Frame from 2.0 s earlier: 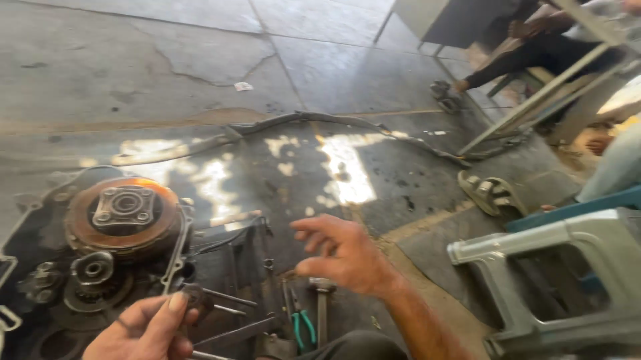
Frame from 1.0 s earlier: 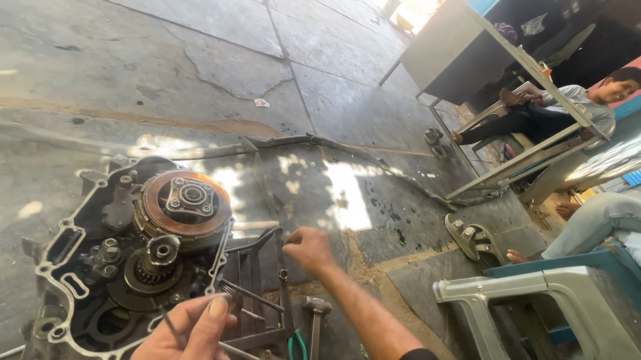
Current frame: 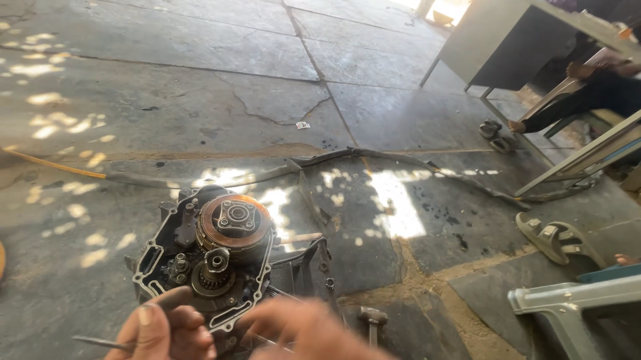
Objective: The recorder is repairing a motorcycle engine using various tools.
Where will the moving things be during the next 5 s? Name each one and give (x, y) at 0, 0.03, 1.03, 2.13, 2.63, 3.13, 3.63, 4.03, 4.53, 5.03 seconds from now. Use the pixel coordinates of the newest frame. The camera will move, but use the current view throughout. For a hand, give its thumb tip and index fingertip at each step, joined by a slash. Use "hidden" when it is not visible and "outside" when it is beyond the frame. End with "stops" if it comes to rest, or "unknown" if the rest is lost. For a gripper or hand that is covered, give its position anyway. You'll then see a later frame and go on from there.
green-handled screwdriver: hidden hidden (317, 270) (293, 297) (287, 234) (266, 249) (286, 219) (287, 229) (288, 248) (302, 215)
thin metal rod: (104, 343) (111, 343) (121, 338) (121, 338) (121, 338) (121, 338) (121, 338) (121, 338) hidden hidden
left hand: (148, 309)/(178, 301) (152, 310)/(182, 302) (228, 297)/(209, 268) (229, 312)/(217, 268) (229, 311)/(210, 259) (217, 312)/(192, 245) (215, 312)/(187, 244) (216, 313)/(185, 242) (212, 317)/(184, 243) (212, 313)/(189, 261)
right hand: (255, 354)/(245, 322) (253, 358)/(241, 329) (369, 268)/(357, 244) (329, 289)/(318, 288) (299, 228)/(296, 222) (275, 248)/(277, 240) (291, 209)/(290, 208) (308, 220)/(297, 207) (283, 248)/(285, 239) (305, 206)/(303, 207)

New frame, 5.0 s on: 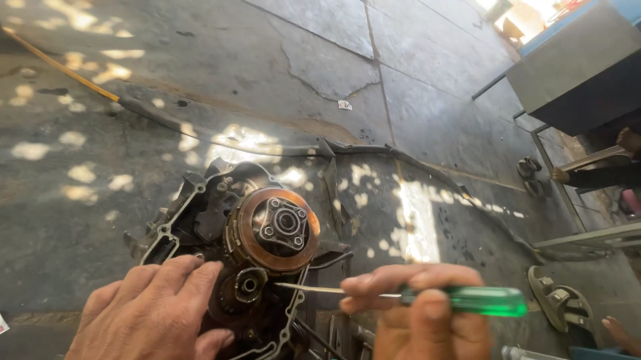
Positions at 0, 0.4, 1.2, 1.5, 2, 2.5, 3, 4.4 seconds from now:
green-handled screwdriver: (406, 297) (429, 326) (429, 351) (434, 331) (429, 326) (404, 316) (335, 332) (347, 290)
left hand: (219, 338)/(205, 261) (219, 332)/(216, 274) (222, 310)/(213, 265) (211, 309)/(206, 267) (242, 307)/(215, 274) (265, 304)/(227, 284) (260, 310)/(231, 283) (258, 305)/(221, 287)
right hand: (419, 291)/(405, 280) (450, 315)/(434, 304) (398, 343)/(399, 330) (416, 332)/(401, 325) (432, 313)/(409, 312) (409, 303)/(386, 310) (338, 333)/(344, 353) (328, 308)/(327, 308)

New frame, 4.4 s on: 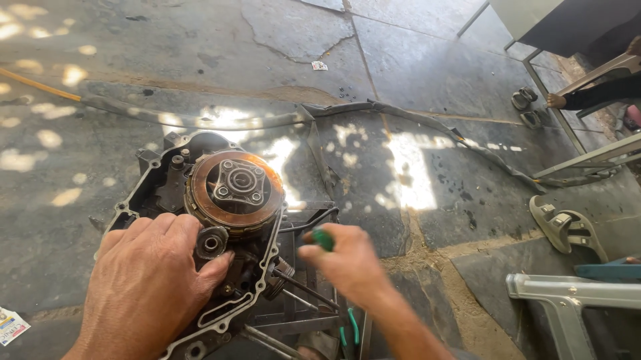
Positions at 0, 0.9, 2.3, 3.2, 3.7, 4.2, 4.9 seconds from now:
green-handled screwdriver: (319, 238) (308, 301) (266, 325) (270, 323) (273, 324) (280, 325) (278, 327)
left hand: (228, 263)/(189, 252) (226, 267)/(193, 227) (220, 276)/(194, 232) (234, 258)/(197, 242) (240, 254)/(199, 250) (235, 256)/(200, 252) (238, 261)/(202, 247)
right hand: (300, 256)/(303, 258) (297, 305)/(291, 289) (272, 337)/(273, 295) (276, 358)/(263, 317) (289, 346)/(269, 314) (298, 346)/(268, 316) (302, 343)/(268, 317)

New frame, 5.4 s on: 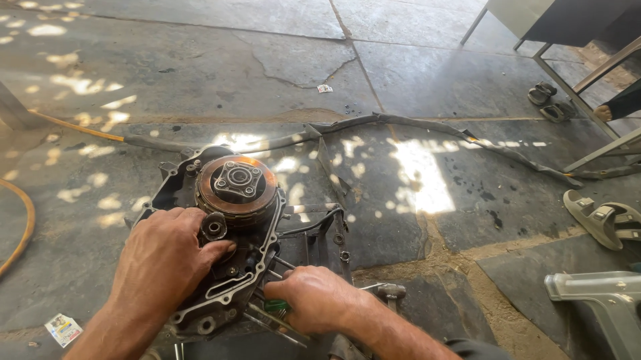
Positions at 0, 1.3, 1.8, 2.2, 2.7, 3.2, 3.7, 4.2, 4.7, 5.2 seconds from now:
green-handled screwdriver: (274, 305) (275, 304) (274, 305) (274, 309) (291, 285) (300, 238) (283, 224) (292, 215) (286, 273) (285, 252)
left hand: (231, 250)/(200, 231) (233, 243)/(203, 235) (231, 241)/(211, 225) (196, 191)/(173, 186) (183, 239)/(177, 212) (196, 235)/(187, 214) (205, 239)/(193, 219) (207, 238)/(192, 218) (199, 239)/(190, 219) (198, 241)/(182, 220)
right hand: (296, 318)/(266, 300) (298, 315)/(273, 302) (296, 318)/(275, 301) (295, 322)/(273, 304) (300, 306)/(289, 284) (295, 253)/(296, 240) (313, 223)/(319, 208) (324, 205)/(321, 199) (299, 278)/(291, 257) (282, 265)/(280, 250)

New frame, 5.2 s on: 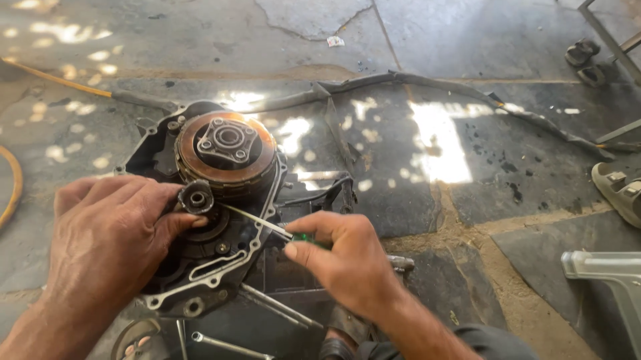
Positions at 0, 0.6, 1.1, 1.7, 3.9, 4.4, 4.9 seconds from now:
green-handled screwdriver: (292, 237) (294, 241) (287, 241) (274, 284) (269, 283) (268, 286) (262, 265)
small steel hammer: (401, 269) (401, 269) (401, 269) (401, 269) hidden (438, 269) (572, 328)
left hand: (193, 222)/(175, 197) (197, 211)/(189, 189) (174, 216)/(179, 193) (173, 226)/(191, 196) (281, 280)/(299, 265) (267, 288)/(275, 282) (266, 268)/(271, 264)
right hand: (290, 252)/(287, 233) (288, 252)/(288, 242) (317, 262)/(302, 251) (279, 288)/(292, 291) unknown

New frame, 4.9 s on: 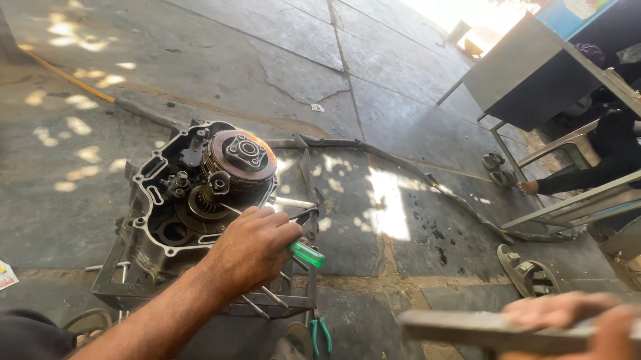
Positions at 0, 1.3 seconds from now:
small steel hammer: (491, 332) (397, 330)
right hand: (610, 321)/(572, 316) (341, 338)/(335, 333)

